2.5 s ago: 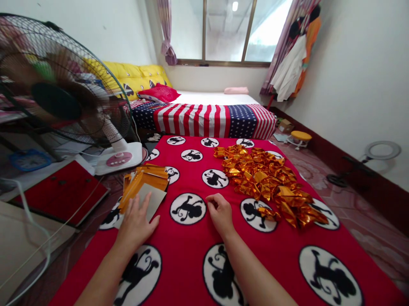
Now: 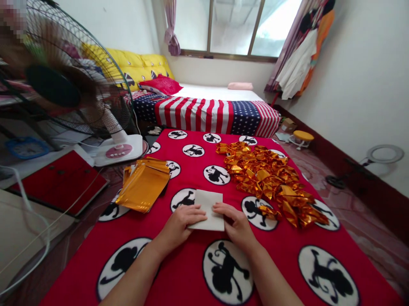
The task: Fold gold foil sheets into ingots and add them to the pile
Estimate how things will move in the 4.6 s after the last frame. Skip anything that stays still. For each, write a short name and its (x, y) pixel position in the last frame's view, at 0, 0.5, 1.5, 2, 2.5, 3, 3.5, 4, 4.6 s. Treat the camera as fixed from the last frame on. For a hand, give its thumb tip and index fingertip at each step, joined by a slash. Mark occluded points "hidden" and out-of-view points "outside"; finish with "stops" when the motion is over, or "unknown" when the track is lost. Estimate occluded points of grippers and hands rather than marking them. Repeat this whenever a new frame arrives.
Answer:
gold foil sheet with white back: (207, 210) (208, 203) stops
left hand: (193, 224)/(209, 218) (203, 202)/(200, 203) (204, 198)/(198, 198) (201, 195)/(194, 184) stops
right hand: (221, 218)/(213, 213) (220, 201)/(221, 208) (218, 196)/(222, 197) (218, 195)/(218, 200) (217, 196)/(217, 201) stops

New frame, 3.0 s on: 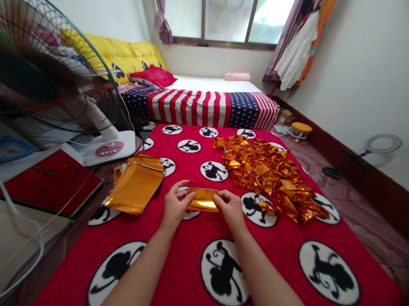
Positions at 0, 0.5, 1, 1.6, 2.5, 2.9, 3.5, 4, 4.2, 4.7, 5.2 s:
left hand: (197, 192)/(189, 182) (197, 192)/(189, 182) (196, 192)/(188, 182) (194, 193)/(188, 184) (191, 195)/(190, 185) (191, 196)/(192, 187) (191, 196)/(192, 187) (190, 196)/(191, 186) (190, 196)/(189, 187) (191, 197)/(191, 197) (195, 202)/(192, 197)
right hand: (214, 195)/(214, 201) (214, 194)/(214, 200) (214, 194)/(214, 200) (213, 195)/(213, 201) (213, 196)/(212, 201) (213, 197)/(213, 201) (213, 197)/(214, 192) (213, 196)/(216, 189) (213, 196)/(216, 189) (212, 197)/(211, 199) (212, 206)/(209, 199)

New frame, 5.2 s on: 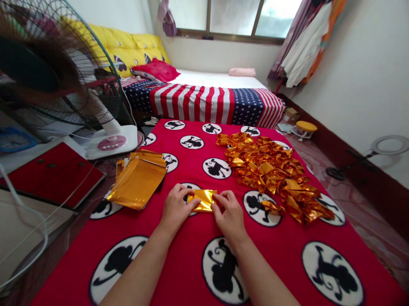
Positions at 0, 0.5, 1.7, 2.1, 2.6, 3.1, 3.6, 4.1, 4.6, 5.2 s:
left hand: (198, 199)/(194, 194) (198, 201)/(194, 194) (198, 208)/(194, 194) (198, 209)/(194, 195) (193, 208)/(194, 195) (192, 210)/(194, 195) (189, 206)/(193, 195) (190, 205)/(193, 195) (196, 198)/(188, 191) (195, 191)/(188, 184)
right hand: (215, 203)/(212, 196) (215, 203)/(211, 196) (206, 208)/(211, 193) (210, 208)/(212, 193) (221, 210)/(212, 195) (215, 210)/(212, 194) (221, 209)/(213, 195) (194, 220)/(200, 197) (206, 212)/(211, 193) (214, 196)/(221, 183)

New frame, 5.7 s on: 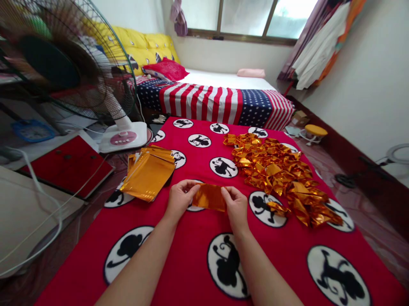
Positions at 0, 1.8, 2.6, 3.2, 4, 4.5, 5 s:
right hand: (222, 188)/(220, 193) (179, 217)/(198, 187) (202, 221)/(209, 195) (188, 222)/(203, 191) (194, 223)/(207, 194) (200, 217)/(208, 194) (200, 222)/(209, 198)

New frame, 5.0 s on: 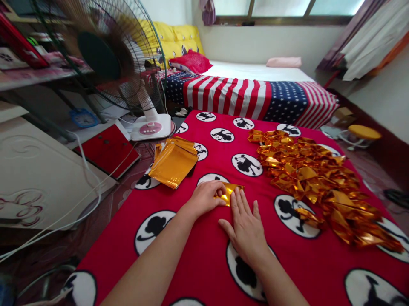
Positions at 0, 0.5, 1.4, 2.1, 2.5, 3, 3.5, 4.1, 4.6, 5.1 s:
gold foil sheet with white back: (228, 194) (227, 194) (228, 194) (228, 195) (229, 194) (229, 196) (231, 200) (239, 188) (235, 188) (230, 190)
left hand: (225, 202)/(225, 195) (216, 181)/(213, 181) (217, 188)/(217, 177) (226, 197)/(225, 191) (226, 195)/(223, 177) (224, 192)/(224, 190) (229, 192)/(228, 182) (227, 190)/(229, 185) (226, 191)/(227, 191) (215, 195)/(228, 196)
right hand: (220, 217)/(231, 194) (235, 210)/(233, 194) (235, 208)/(232, 199) (232, 209)/(231, 192) (240, 206)/(240, 190) (243, 204)/(249, 189) (246, 201)/(247, 205) (255, 199)/(254, 197) (253, 202)/(252, 195) (247, 206)/(240, 202)

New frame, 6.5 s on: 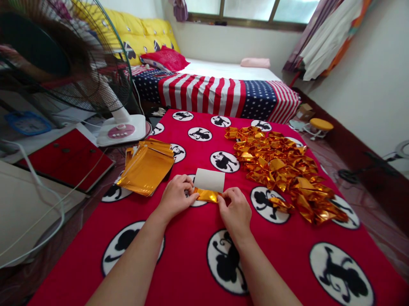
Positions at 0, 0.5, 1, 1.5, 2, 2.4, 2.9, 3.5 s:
gold foil sheet with white back: (208, 186) (209, 185) (209, 186) (208, 186) (208, 185) (208, 197) (204, 218) (217, 180)
left hand: (197, 194)/(191, 198) (195, 192)/(192, 198) (195, 193)/(191, 198) (195, 192)/(191, 198) (197, 195)/(194, 193) (191, 193)/(194, 199) (198, 204)/(187, 205) (197, 191)/(206, 180)
right hand: (221, 196)/(222, 200) (224, 196)/(223, 200) (224, 195)/(223, 200) (222, 195)/(223, 200) (223, 194)/(225, 200) (233, 187)/(235, 182) (223, 193)/(222, 182) (224, 195)/(225, 189)

